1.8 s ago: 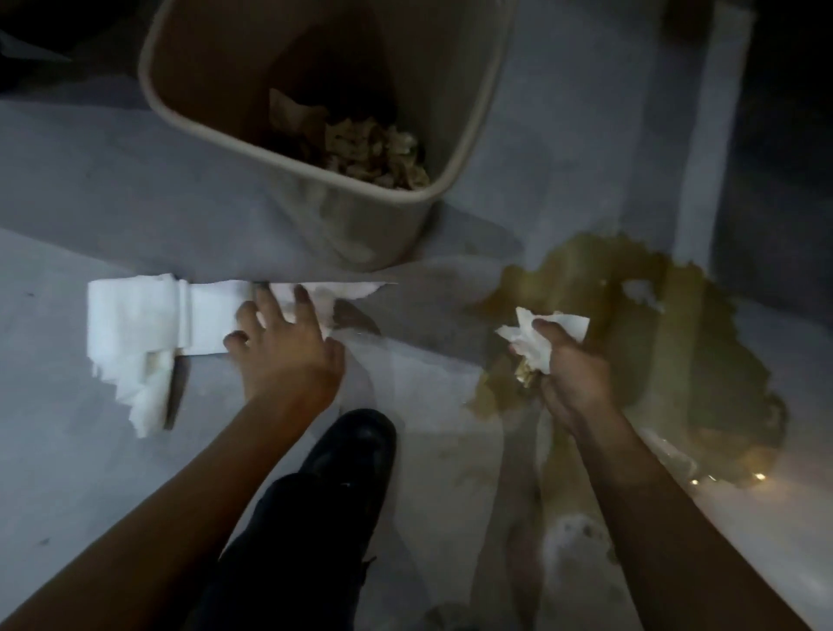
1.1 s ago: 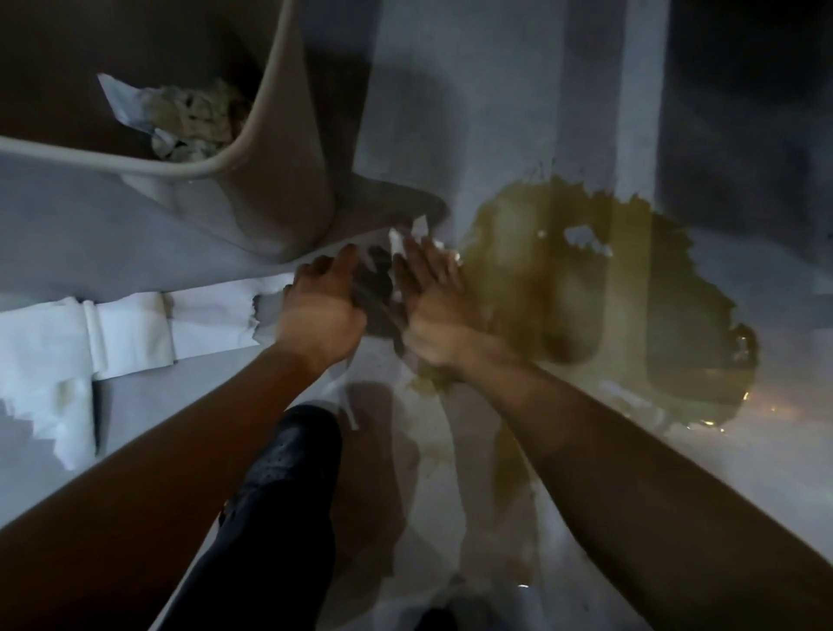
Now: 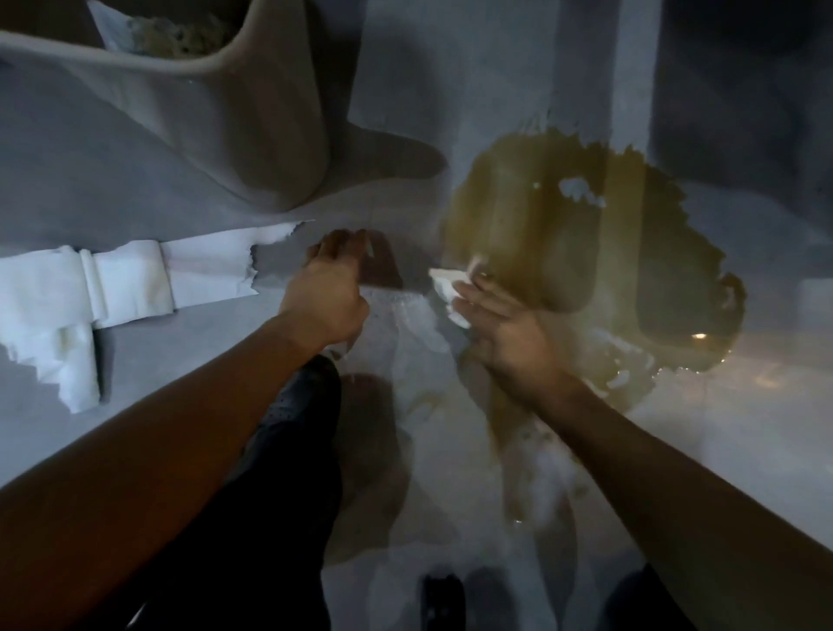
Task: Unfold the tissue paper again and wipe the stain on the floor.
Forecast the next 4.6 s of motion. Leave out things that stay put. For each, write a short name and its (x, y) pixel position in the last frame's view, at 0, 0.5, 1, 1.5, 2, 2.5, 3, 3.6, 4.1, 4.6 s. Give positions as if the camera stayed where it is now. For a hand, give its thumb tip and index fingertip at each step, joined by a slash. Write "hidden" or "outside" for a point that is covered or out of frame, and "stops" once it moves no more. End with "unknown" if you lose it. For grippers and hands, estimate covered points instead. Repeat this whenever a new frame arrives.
small crumpled tissue wad: (454, 291) (478, 360) (498, 431) (518, 511) (659, 449) (650, 467) (607, 449) (590, 466) (494, 441) (486, 371)
left hand: (351, 297)/(361, 232) (360, 317)/(369, 242) (376, 327)/(380, 248) (425, 391)/(449, 319) (433, 406)/(467, 324) (431, 411)/(469, 321) (428, 410)/(464, 319) (427, 411)/(466, 319) (430, 419)/(460, 319) (421, 405)/(447, 306)
right hand: (473, 333)/(456, 304) (502, 387)/(485, 372) (533, 448)/(505, 438) (537, 548)/(507, 526) (621, 490)/(637, 450) (633, 495)/(637, 469) (597, 450)/(607, 440) (596, 492)/(598, 453) (488, 451)/(480, 431) (485, 381)/(494, 367)

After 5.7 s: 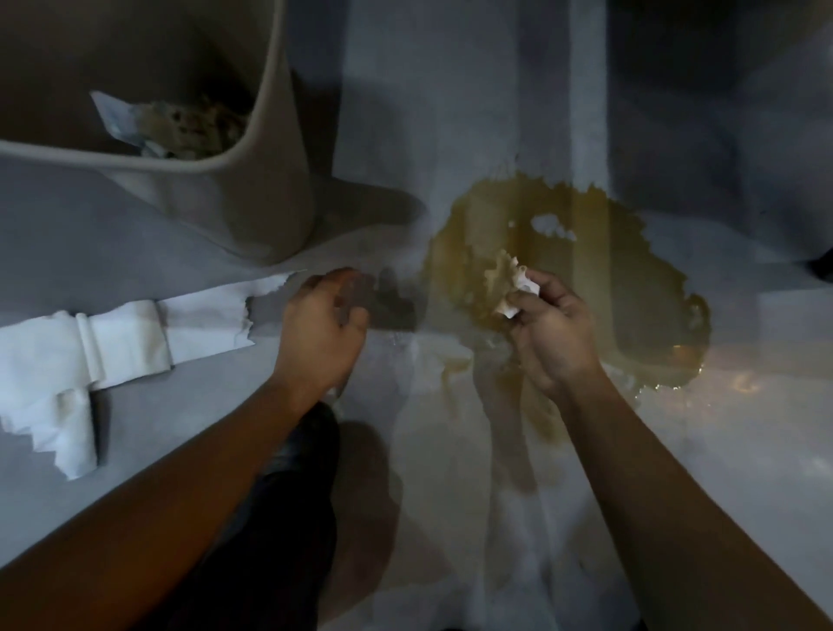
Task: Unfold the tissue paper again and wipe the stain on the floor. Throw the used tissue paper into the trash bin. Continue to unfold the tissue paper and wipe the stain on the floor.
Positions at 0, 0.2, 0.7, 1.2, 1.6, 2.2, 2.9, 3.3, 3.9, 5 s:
flattened white tissue paper roll: (55, 362) (55, 362) (55, 362) (55, 362) (67, 364) (60, 342) (48, 362) (43, 365) outside outside
small crumpled tissue wad: (510, 285) (478, 238) (154, 58) hidden hidden hidden hidden hidden hidden hidden
left hand: (353, 306)/(358, 272) (320, 292)/(322, 265) (248, 302)/(251, 278) (152, 334)/(118, 318) (163, 342)/(104, 342) outside outside (74, 343)/(22, 327) (64, 346)/(52, 325) (111, 337)/(71, 284)
right hand: (508, 300)/(511, 275) (482, 255)/(498, 227) outside (291, 301)/(310, 300) (177, 340)/(193, 289) (351, 235)/(341, 218) (428, 229)/(427, 220) (441, 185)/(444, 176) (406, 187)/(404, 177) (279, 326)/(304, 323)

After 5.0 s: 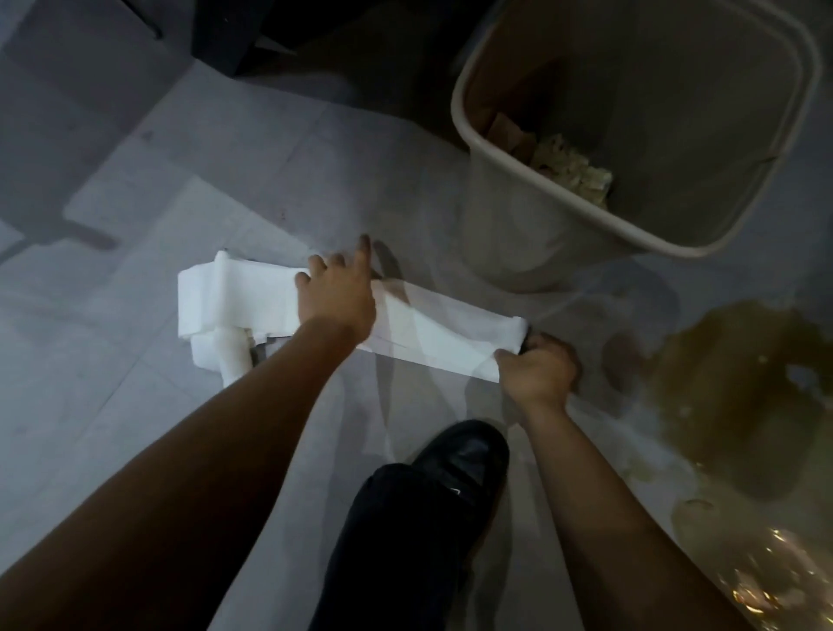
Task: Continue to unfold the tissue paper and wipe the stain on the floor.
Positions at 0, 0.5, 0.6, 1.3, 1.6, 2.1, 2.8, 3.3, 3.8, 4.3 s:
flattened white tissue paper roll: (234, 302) (243, 304) (244, 302) (279, 311) (284, 312) (280, 313) (281, 309) (284, 307) (298, 314) (308, 314)
left hand: (365, 293)/(359, 237) (357, 319)/(354, 331) (360, 313)/(353, 316) (272, 300)/(253, 268) (270, 292)/(254, 258) (272, 302)/(253, 267) (272, 297)/(252, 264) (313, 288)/(287, 237) (428, 341)/(430, 317) (356, 310)/(305, 275)
right hand: (496, 349)/(513, 355) (575, 343)/(582, 340) (591, 350)/(600, 349) (715, 357)/(722, 355) (551, 318)/(557, 301) (411, 329)/(443, 325) (441, 347)/(440, 326) (505, 345)/(501, 306) (415, 328)/(424, 321) (446, 336)/(444, 334)

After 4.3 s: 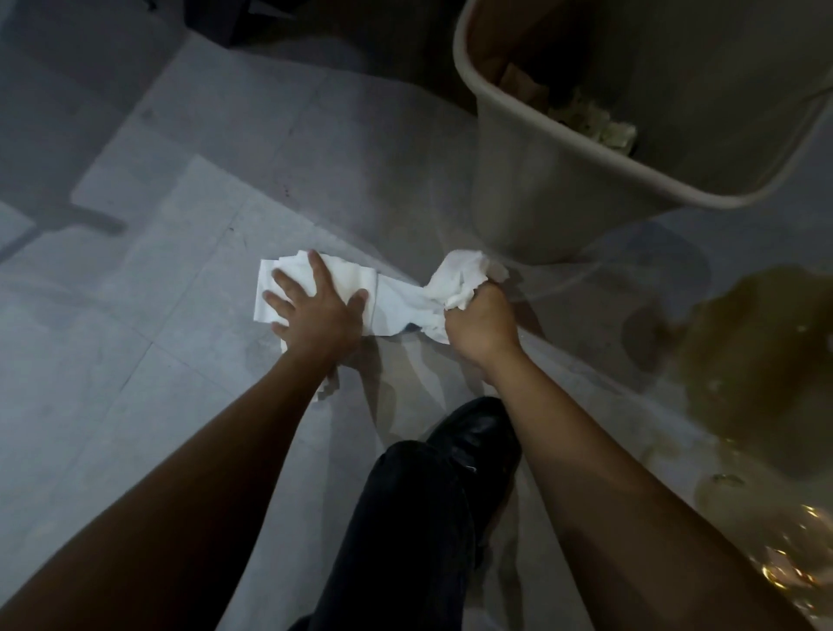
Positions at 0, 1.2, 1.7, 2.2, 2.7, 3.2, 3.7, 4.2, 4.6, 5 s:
flattened white tissue paper roll: (315, 293) (343, 297) stops
larger crumpled tissue wad: (461, 284) (821, 411) outside (801, 552) (741, 481) (746, 475) (702, 466) (695, 490) (771, 540) (717, 410)
left hand: (364, 288)/(311, 253) (660, 382)/(658, 347) (637, 425)/(674, 365) (625, 421)/(663, 364) (623, 420)/(665, 362) (633, 418)/(671, 356) (631, 422)/(675, 358) (624, 422)/(676, 360) (621, 416)/(675, 355) (568, 393)/(595, 342)
right hand: (457, 311)/(455, 309) (818, 431)/(802, 416) outside (777, 548)/(817, 540) (704, 489)/(729, 460) (717, 492)/(733, 478) (687, 513)/(688, 474) (696, 521)/(699, 492) (779, 552)/(774, 530) (728, 422)/(726, 403)

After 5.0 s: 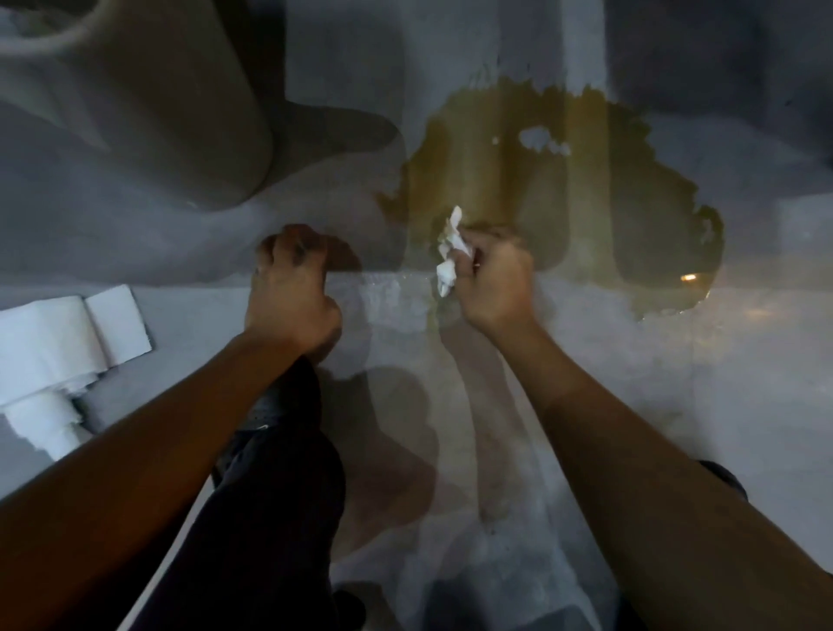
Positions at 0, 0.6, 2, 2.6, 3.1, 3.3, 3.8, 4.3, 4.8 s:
larger crumpled tissue wad: (452, 250) (416, 197) (443, 255) (465, 161) (549, 117) (543, 130) (525, 221) (505, 249) (524, 236)
left hand: (326, 308)/(330, 249) (368, 317)/(330, 233) (373, 314)/(335, 194) (370, 316)/(340, 197) (370, 317)/(340, 198) (370, 319)/(340, 196) (370, 319)/(337, 193) (370, 316)/(339, 198) (370, 319)/(342, 204)
right hand: (460, 255)/(458, 240) (428, 195)/(420, 192) (469, 291)/(427, 257) (469, 180)/(457, 157) (547, 116)/(542, 120) (542, 155)/(534, 157) (554, 226)/(546, 212) (514, 259)/(499, 257) (510, 241)/(516, 230)

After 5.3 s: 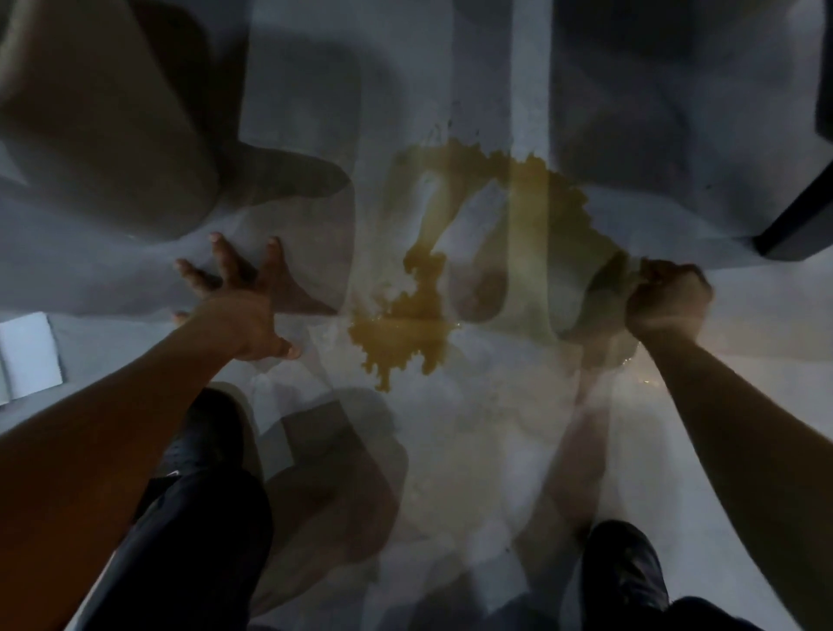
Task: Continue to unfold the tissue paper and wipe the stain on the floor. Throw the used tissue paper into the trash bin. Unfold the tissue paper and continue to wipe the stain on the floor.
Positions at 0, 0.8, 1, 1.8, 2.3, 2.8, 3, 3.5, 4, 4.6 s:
flattened white tissue paper roll: (16, 359) (16, 359) (16, 359) (16, 359) (16, 359) (16, 359) (16, 359) outside (30, 350) (64, 363)
larger crumpled tissue wad: (651, 276) (429, 299) (365, 371) (345, 266) outside hidden hidden hidden hidden hidden
left hand: (305, 359)/(283, 239) (301, 359)/(281, 240) (303, 356)/(277, 244) (243, 314)/(214, 270) (107, 324)/(94, 348) outside outside outside outside (123, 325)/(64, 270)
right hand: (641, 281)/(638, 288) (444, 308)/(431, 288) (375, 377)/(365, 373) (350, 265)/(354, 241) outside (93, 298)/(97, 302) (72, 336)/(98, 332) outside/(57, 329) (127, 277)/(156, 279) (214, 256)/(198, 248)

